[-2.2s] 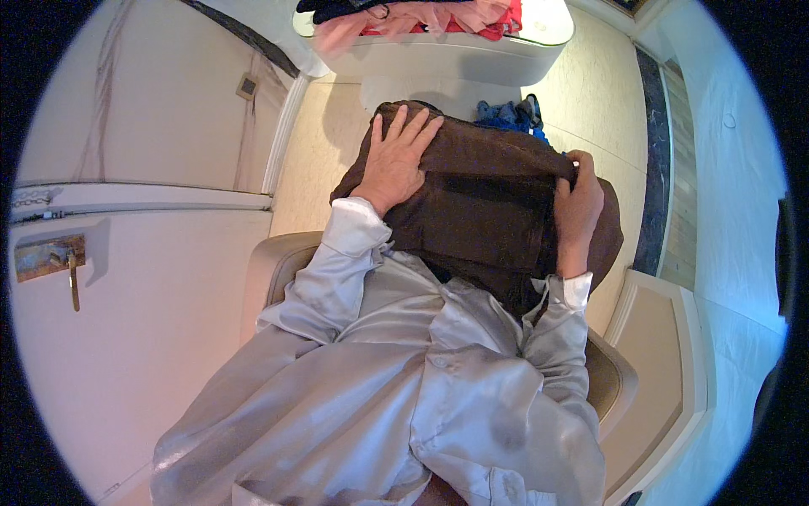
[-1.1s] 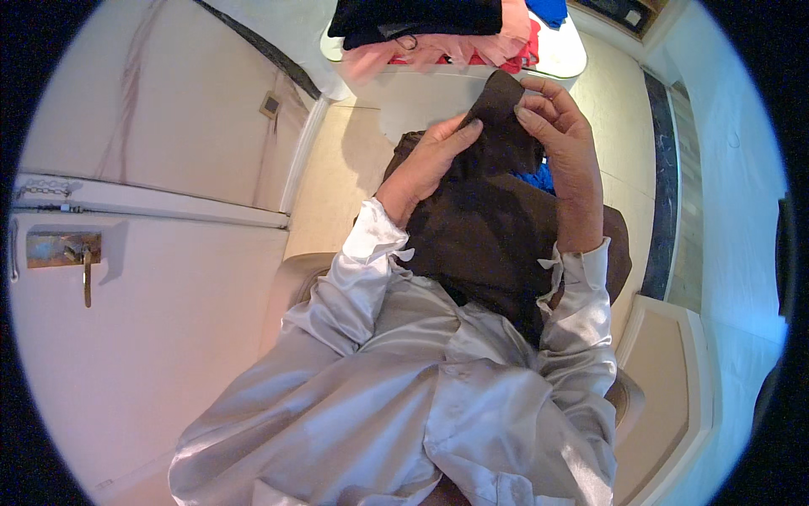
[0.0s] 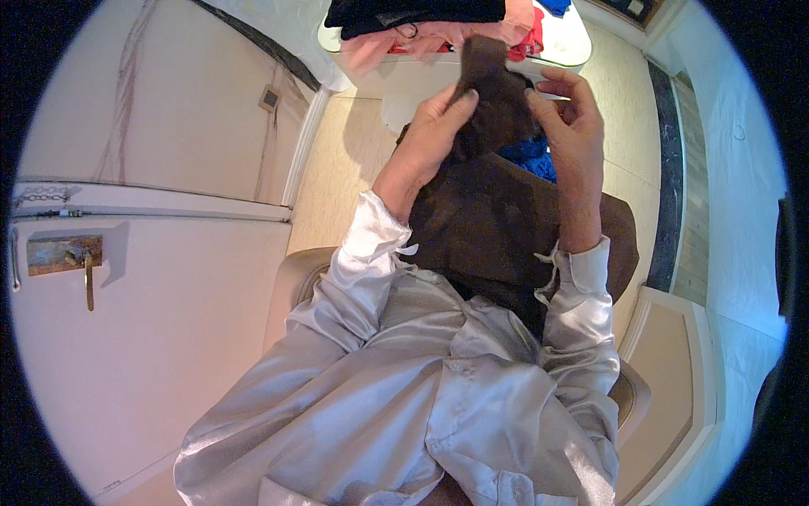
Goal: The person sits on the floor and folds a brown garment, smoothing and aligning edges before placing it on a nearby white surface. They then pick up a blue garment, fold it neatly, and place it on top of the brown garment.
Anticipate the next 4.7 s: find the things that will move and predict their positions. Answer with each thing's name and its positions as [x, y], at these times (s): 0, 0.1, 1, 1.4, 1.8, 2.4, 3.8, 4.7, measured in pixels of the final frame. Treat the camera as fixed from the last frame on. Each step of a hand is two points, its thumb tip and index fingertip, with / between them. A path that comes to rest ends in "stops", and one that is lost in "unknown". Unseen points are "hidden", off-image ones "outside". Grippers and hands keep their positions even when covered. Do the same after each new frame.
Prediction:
brown garment: [493, 209] [492, 208] [477, 212] [468, 216] [460, 200] [455, 202] [492, 221] [490, 225]
left hand: [475, 95]/[490, 88] [466, 84]/[477, 74] [479, 69]/[479, 61] [416, 145]/[422, 168] [398, 130]/[410, 119] [389, 126]/[393, 108] [479, 199]/[509, 155] [472, 180]/[489, 151]
right hand: [529, 92]/[539, 72] [528, 95]/[531, 79] [543, 170]/[542, 149] [561, 198]/[553, 181] [557, 205]/[551, 187] [550, 200]/[550, 191] [549, 204]/[551, 194] [504, 205]/[517, 156]

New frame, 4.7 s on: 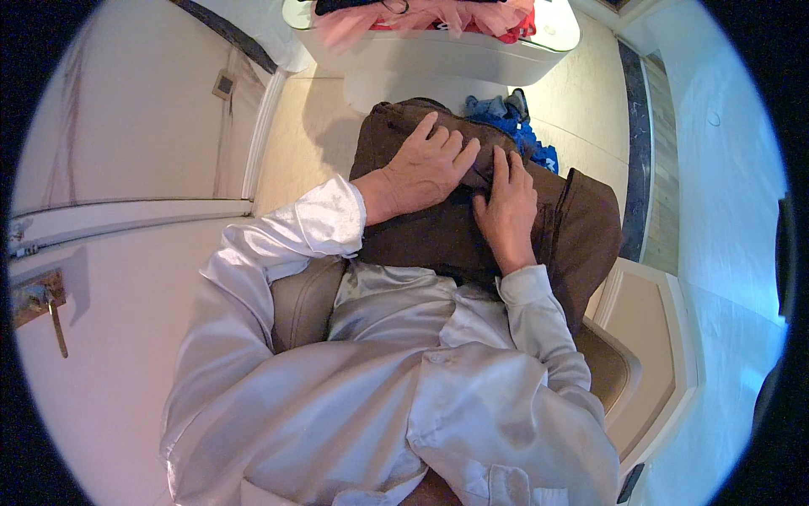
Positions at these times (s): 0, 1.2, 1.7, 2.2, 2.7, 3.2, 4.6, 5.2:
brown garment: [474, 219] [444, 203] [459, 206] [444, 206] [435, 201] [428, 201] [429, 197] [433, 193]
left hand: [454, 173]/[474, 143] [420, 163]/[447, 109] [370, 129]/[361, 122] [355, 173]/[369, 152] [362, 207]/[371, 161] [356, 204]/[362, 168] [366, 123]/[368, 113] [355, 113]/[358, 105]
right hand: [485, 196]/[501, 147] [477, 140]/[460, 118] [478, 189]/[480, 171] [464, 202]/[468, 176] [466, 191]/[491, 143] [449, 188]/[445, 144] [436, 172]/[459, 133] [488, 180]/[489, 143]

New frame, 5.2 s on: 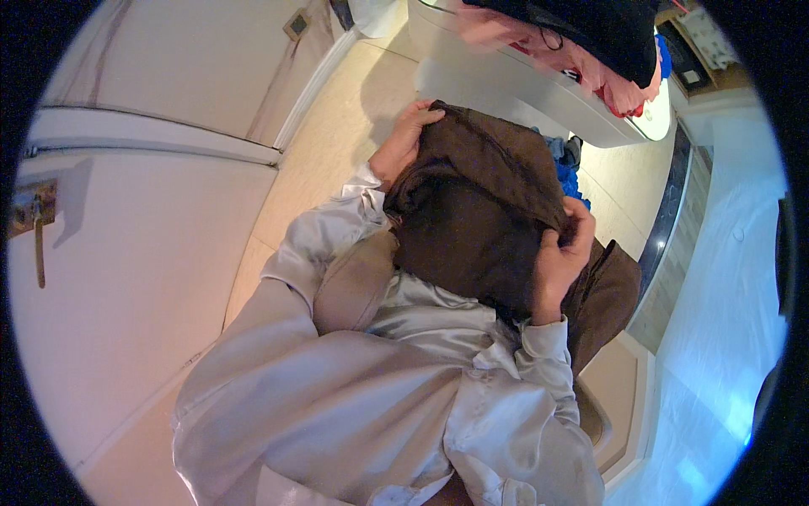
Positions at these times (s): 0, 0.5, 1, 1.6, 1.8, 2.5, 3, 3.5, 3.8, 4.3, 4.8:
brown garment: [496, 221] [498, 229] [497, 230] [501, 231] [496, 230] [497, 235] [494, 233] [489, 230] [495, 240] [543, 251] [522, 245]
left hand: [442, 112]/[444, 103] [440, 148]/[458, 164] [439, 178]/[438, 163] [444, 179]/[436, 157] [436, 170]/[435, 156] [445, 222]/[456, 159] [431, 194]/[438, 176] [465, 208]/[464, 165] [502, 206]/[519, 184] [501, 176]/[515, 170] [493, 204]/[521, 203]
right hand: [552, 231]/[567, 200] [536, 229]/[552, 200] [553, 216]/[541, 205] [536, 213]/[530, 210] [525, 207]/[525, 198] [531, 192]/[537, 168] [543, 209]/[550, 189] [499, 238]/[521, 214] [505, 241]/[522, 215] [483, 221]/[484, 193] [540, 208]/[555, 197]

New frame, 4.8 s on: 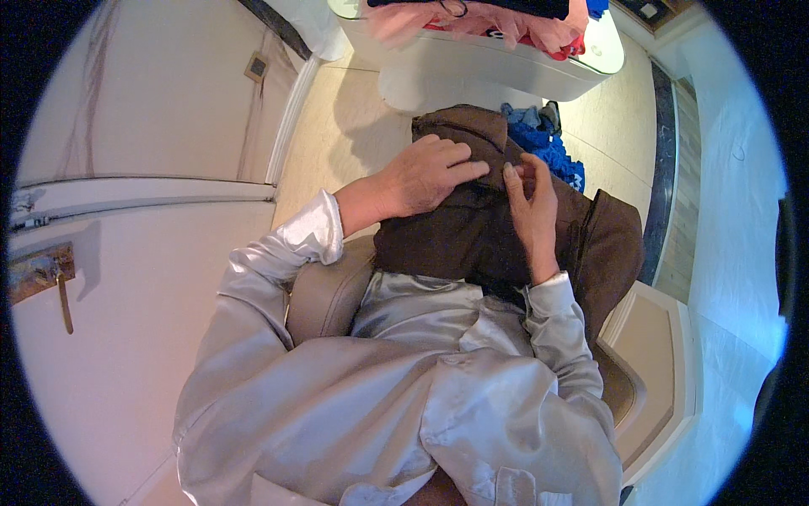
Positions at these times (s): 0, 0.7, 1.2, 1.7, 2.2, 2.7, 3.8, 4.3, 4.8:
left hand: [455, 182]/[480, 174] [461, 215]/[483, 187] [445, 193]/[448, 171] [426, 186]/[409, 178] [459, 210]/[468, 168] [465, 157]/[475, 138] [464, 158]/[481, 137] [473, 200]/[484, 189] [483, 226]/[490, 198]
right hand: [505, 174]/[519, 159] [514, 183]/[518, 171] [471, 247]/[459, 229] [484, 240]/[479, 218] [482, 242]/[479, 233] [497, 229]/[499, 223] [420, 207]/[414, 189] [518, 204]/[515, 191] [499, 180]/[511, 159]

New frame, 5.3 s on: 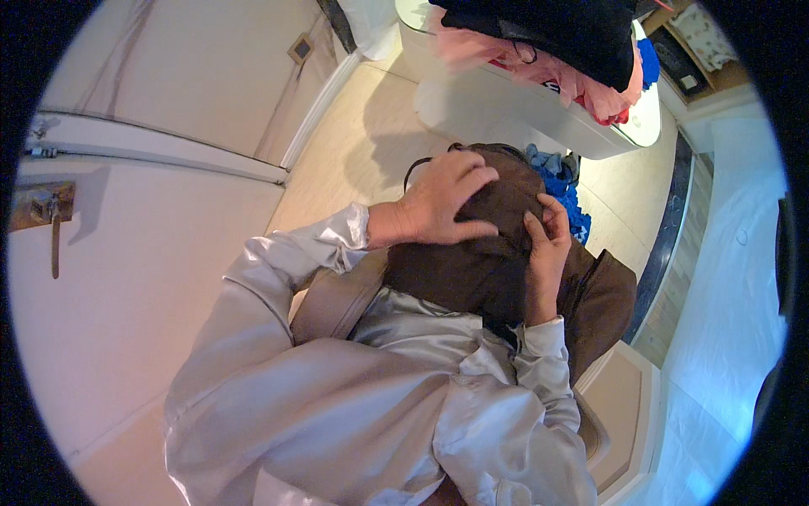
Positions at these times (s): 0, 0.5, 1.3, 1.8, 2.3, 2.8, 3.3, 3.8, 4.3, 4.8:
brown garment: [503, 247] [496, 228] [483, 228] [482, 233] [472, 238] [472, 238] [461, 240] [476, 244] [468, 252] [481, 246]
left hand: [490, 230]/[498, 174] [465, 158]/[463, 140] unknown
right hand: [527, 215]/[539, 197] [526, 148]/[522, 137] [521, 152]/[519, 146] [503, 177]/[501, 162] [484, 225]/[484, 201] [493, 202]/[492, 194] [478, 224]/[475, 216] [501, 197]/[498, 187] [476, 266]/[470, 254] [535, 167]/[536, 162]

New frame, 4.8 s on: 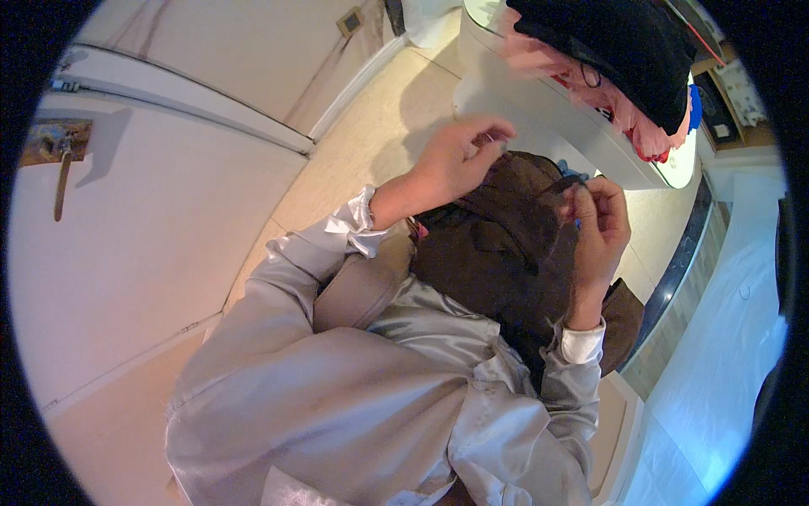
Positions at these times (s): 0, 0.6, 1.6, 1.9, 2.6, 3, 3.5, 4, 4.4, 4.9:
brown garment: [516, 256] [531, 265] [510, 234] [512, 239] [536, 236] [525, 259] [531, 263] [527, 257] [525, 256] [518, 252]
left hand: [505, 155]/[511, 139] [515, 253]/[551, 222] [463, 140]/[472, 132] [449, 103]/[457, 95] [495, 126]/[498, 115] [514, 183]/[548, 159] [520, 270]/[549, 238] [510, 233]/[537, 206] [497, 252]/[536, 223] [471, 174]/[482, 192]
right hand: [581, 190]/[582, 185] [631, 205]/[629, 200] [600, 190]/[600, 193] [581, 213]/[585, 214] [475, 197]/[474, 188] [560, 207]/[548, 192] [563, 213]/[556, 192] [563, 222]/[563, 205] [537, 236]/[569, 225] [540, 242]/[573, 224]

